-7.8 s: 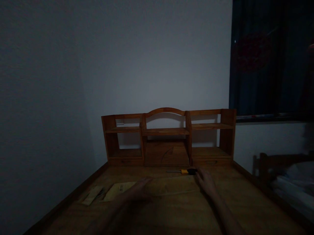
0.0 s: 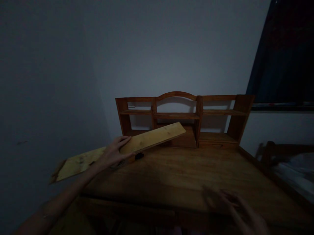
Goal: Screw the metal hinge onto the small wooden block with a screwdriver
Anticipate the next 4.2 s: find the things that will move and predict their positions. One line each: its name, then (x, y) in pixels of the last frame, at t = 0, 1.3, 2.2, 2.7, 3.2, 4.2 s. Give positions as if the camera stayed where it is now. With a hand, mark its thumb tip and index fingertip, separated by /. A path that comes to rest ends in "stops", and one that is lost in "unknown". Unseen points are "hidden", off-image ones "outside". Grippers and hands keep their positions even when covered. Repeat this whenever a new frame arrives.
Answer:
long wooden plank: (125, 148) (178, 162) stops
small square wooden block: hidden (116, 161) (116, 161) (146, 170) (185, 181) (188, 184)
left hand: (134, 153)/(132, 138) (182, 172)/(182, 157) (122, 157)/(117, 156) unknown
right hand: (226, 202)/(222, 191) (197, 169)/(195, 162) (183, 165)/(184, 157) (193, 155)/(190, 149) (199, 153)/(196, 149) (199, 152)/(195, 150)

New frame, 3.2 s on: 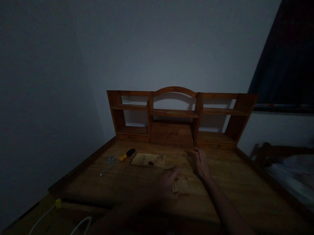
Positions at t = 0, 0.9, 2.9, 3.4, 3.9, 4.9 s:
small metal hinge: (111, 160) (111, 160) hidden hidden hidden (181, 160)
right hand: (197, 154)/(194, 149) (197, 154)/(193, 151) (196, 155)/(193, 152) (196, 155)/(192, 152) (195, 154)/(192, 152) (184, 157)/(183, 159)

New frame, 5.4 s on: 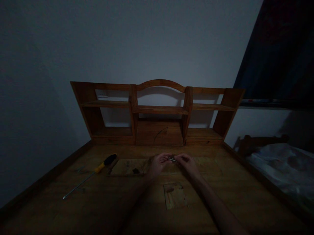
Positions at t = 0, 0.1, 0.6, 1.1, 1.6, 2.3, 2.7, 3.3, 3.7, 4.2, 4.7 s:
right hand: (176, 158)/(176, 159) (176, 158)/(176, 159) (176, 162)/(175, 162) (177, 161)/(176, 160) (177, 160)/(177, 157) (175, 160)/(174, 156) (177, 157)/(175, 159) (176, 160)/(175, 164) (175, 161)/(175, 160) (173, 163)/(174, 160) (177, 157)/(175, 157)

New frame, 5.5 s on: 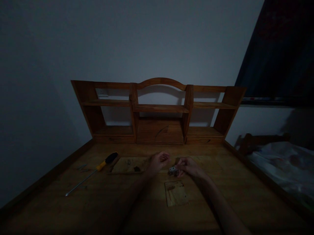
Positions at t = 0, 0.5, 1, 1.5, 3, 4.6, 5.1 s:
left hand: (171, 160)/(170, 157) (173, 166)/(172, 158) (173, 168)/(174, 160) (170, 158)/(170, 157) (173, 165)/(173, 161) (149, 145)/(149, 145) unknown

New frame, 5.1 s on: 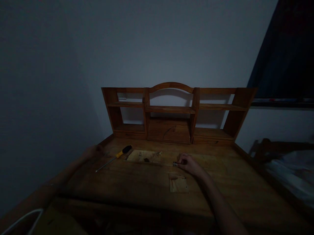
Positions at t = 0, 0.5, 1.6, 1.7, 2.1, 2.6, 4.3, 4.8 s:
screwdriver with yellow and black handle: (118, 155) (118, 155) (118, 155) (118, 155) (118, 155) (118, 155) hidden (150, 144)
right hand: (177, 165)/(180, 165) (178, 165)/(181, 165) (179, 165)/(180, 164) (179, 165)/(180, 165) (179, 165)/(179, 164) (178, 165)/(180, 165) (183, 156)/(182, 157) (181, 154)/(181, 151)

